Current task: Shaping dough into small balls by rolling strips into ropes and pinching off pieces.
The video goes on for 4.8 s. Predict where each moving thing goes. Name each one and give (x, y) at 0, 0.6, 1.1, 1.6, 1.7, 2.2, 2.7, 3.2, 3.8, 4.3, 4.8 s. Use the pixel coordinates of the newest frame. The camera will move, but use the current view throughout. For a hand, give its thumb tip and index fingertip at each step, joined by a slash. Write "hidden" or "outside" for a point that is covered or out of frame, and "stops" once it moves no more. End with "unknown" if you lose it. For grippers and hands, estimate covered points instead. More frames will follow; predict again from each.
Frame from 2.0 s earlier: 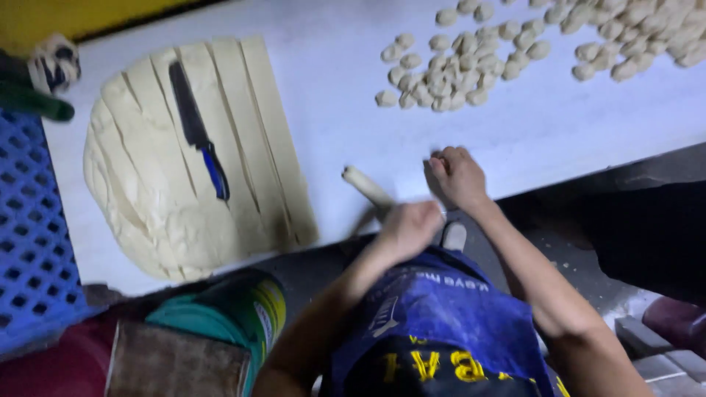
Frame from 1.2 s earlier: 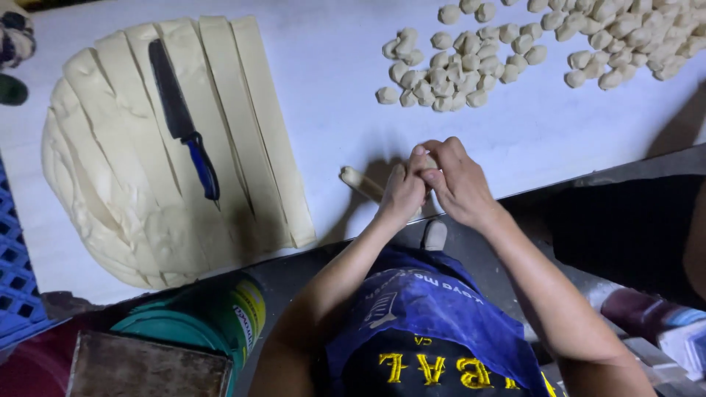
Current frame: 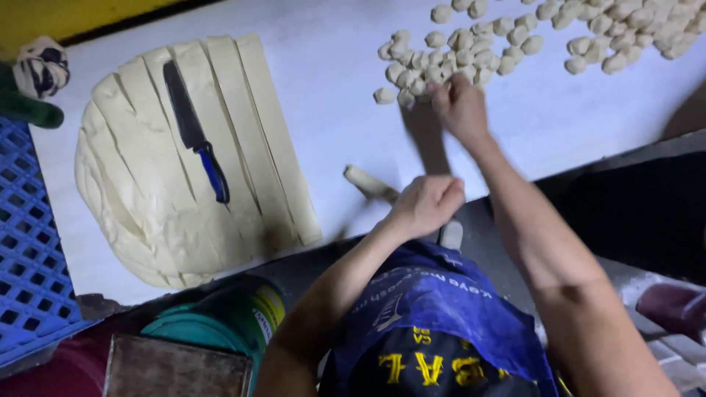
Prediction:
short dough rope: (384, 192) (393, 185) (403, 197) (396, 187) (392, 192) (424, 191) (414, 184) (409, 190) (433, 189) (417, 199) (460, 214)
left hand: (444, 179)/(447, 184) (419, 144)/(428, 177) (414, 138)/(423, 154) (435, 166)/(433, 179) (403, 142)/(411, 144) (425, 140)/(434, 174) (423, 135)/(427, 154) (457, 176)/(461, 171) (444, 140)/(448, 169) (437, 139)/(441, 150) (479, 184)/(477, 196)
right hand: (434, 99)/(443, 92) (430, 136)/(427, 144) (411, 174)/(413, 152) (432, 102)/(440, 94) (428, 141)/(432, 100) (440, 126)/(436, 141) (424, 166)/(428, 143) (458, 96)/(467, 97) (458, 132)/(450, 138) (431, 178)/(432, 154) (480, 116)/(489, 122)

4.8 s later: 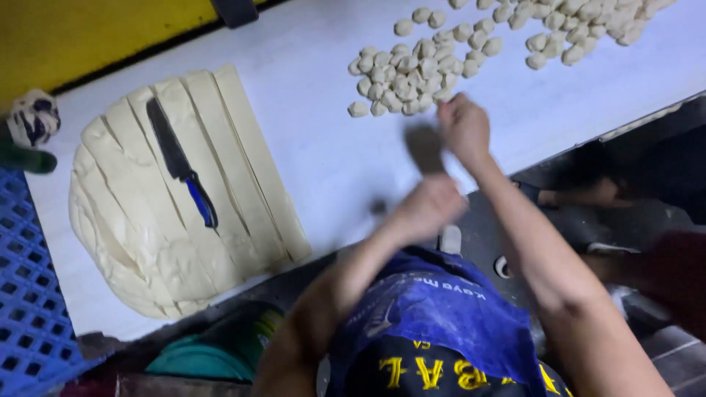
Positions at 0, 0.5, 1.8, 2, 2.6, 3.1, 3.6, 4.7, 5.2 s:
short dough rope: (432, 204) (424, 158) (465, 200) (416, 168) (432, 181) (369, 153) (416, 183) (405, 186) hidden
left hand: (445, 173)/(446, 184) (412, 147)/(427, 171) (474, 196)/(472, 203) (413, 156)/(417, 154) (426, 149)/(437, 176) (383, 155)/(395, 158) (397, 175)/(407, 180) (405, 179)/(411, 208) (378, 185)/(369, 195)
right hand: (438, 108)/(449, 113) (414, 165)/(416, 147) (445, 113)/(459, 105) (409, 183)/(414, 137) (444, 143)/(431, 153) (418, 221)/(413, 209) (408, 196)/(405, 173) (423, 147)/(425, 156) (438, 112)/(438, 106)

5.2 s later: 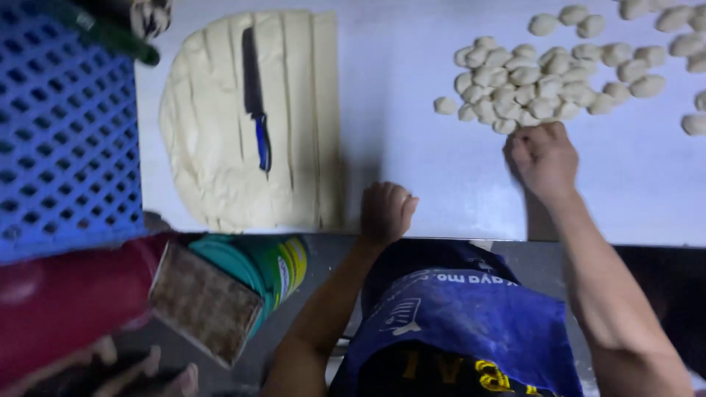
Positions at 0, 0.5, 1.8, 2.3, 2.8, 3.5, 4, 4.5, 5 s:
long dough strip: (327, 121) (327, 121) (326, 119) (354, 230) (405, 180) (478, 204) (489, 185) (477, 190) (485, 188)
left hand: (415, 200)/(403, 205) (399, 190)/(393, 192) (311, 31)/(306, 43) (425, 213)/(432, 183) (235, 226)/(250, 154) (407, 215)/(407, 192) (422, 130)/(411, 101) (409, 170)/(405, 141) (407, 185)/(399, 161)
right hand: (519, 146)/(521, 139) (476, 79)/(483, 67) (292, 69)/(306, 32) (290, 198)/(292, 145) (484, 315)/(458, 240) (481, 180)/(497, 146) (423, 146)/(427, 130) (400, 187)/(409, 157) (409, 192)/(415, 163)

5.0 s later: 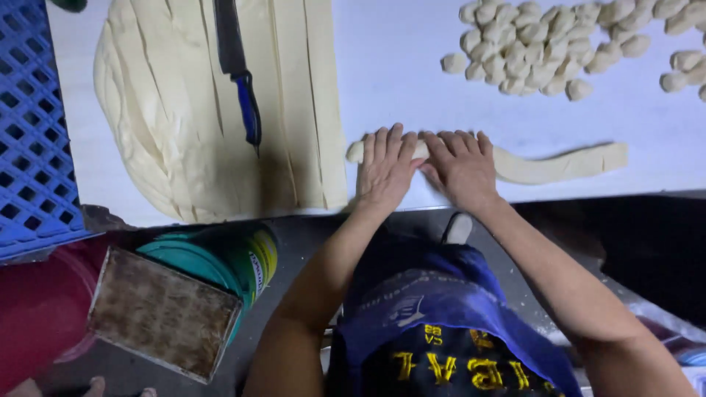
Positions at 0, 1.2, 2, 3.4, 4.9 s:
long dough strip: (494, 160) (437, 180) (393, 173) (440, 172) (446, 144)
left hand: (422, 162)/(411, 136) (438, 183)/(427, 156) (470, 187)/(454, 155) (536, 168)/(543, 136) (448, 122)/(426, 83)
right hand: (424, 170)/(426, 138) (449, 203)/(444, 168) (481, 188)/(502, 151) (524, 180)/(545, 146) (486, 149)/(509, 114)

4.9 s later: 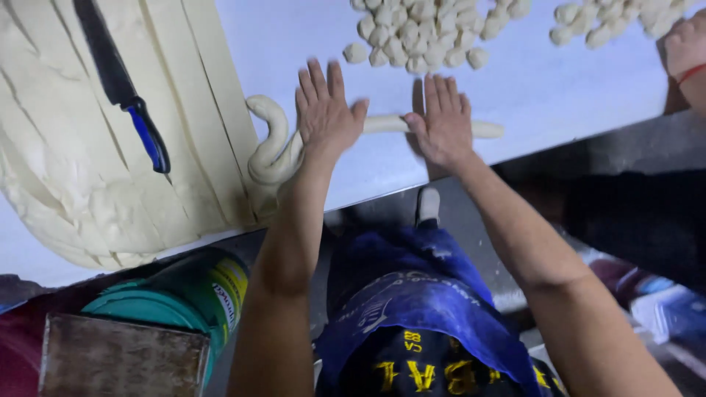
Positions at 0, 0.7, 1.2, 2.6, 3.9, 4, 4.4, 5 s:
long dough strip: (370, 124) (392, 128) (355, 163) (329, 172) (313, 193) (300, 188) (295, 173) (290, 178)
left hand: (366, 101)/(335, 65) (380, 121)/(358, 92) (452, 143)/(441, 120) (407, 147)/(419, 166) (283, 123)/(316, 139) (300, 112)/(342, 120) (350, 121)/(373, 142) (396, 148)/(397, 158)
right hand: (408, 122)/(424, 83) (444, 110)/(454, 80) (455, 135)/(457, 116) (416, 176)/(417, 148) (410, 203)/(404, 198) (394, 163)/(393, 140) (359, 159)/(359, 133) (376, 83)/(388, 66)

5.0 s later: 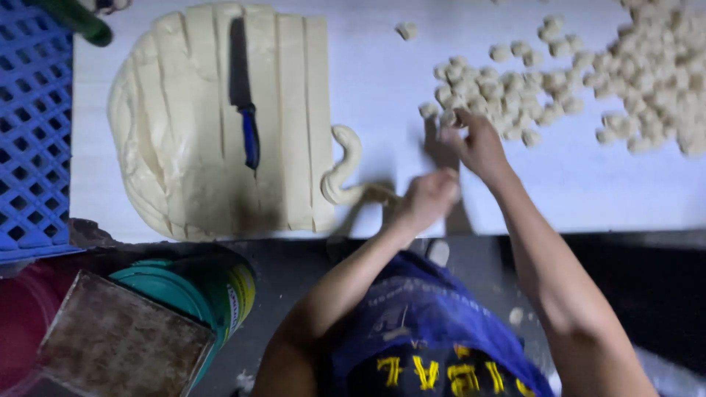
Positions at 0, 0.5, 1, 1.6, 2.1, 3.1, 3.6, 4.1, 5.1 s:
left hand: (454, 190)/(452, 199) (421, 144)/(433, 184) (420, 132)/(412, 144) (455, 177)/(445, 198) (423, 158)/(432, 179) (448, 173)/(447, 189) (422, 152)/(429, 183) (410, 166)/(411, 154) (424, 161)/(433, 183)
right hand: (446, 135)/(458, 124) (431, 155)/(424, 146) (425, 176)/(428, 142) (443, 126)/(451, 124) (432, 151)/(426, 156) (440, 125)/(448, 133) (431, 160)/(426, 151) (430, 181)/(437, 146) (428, 168)/(429, 156)

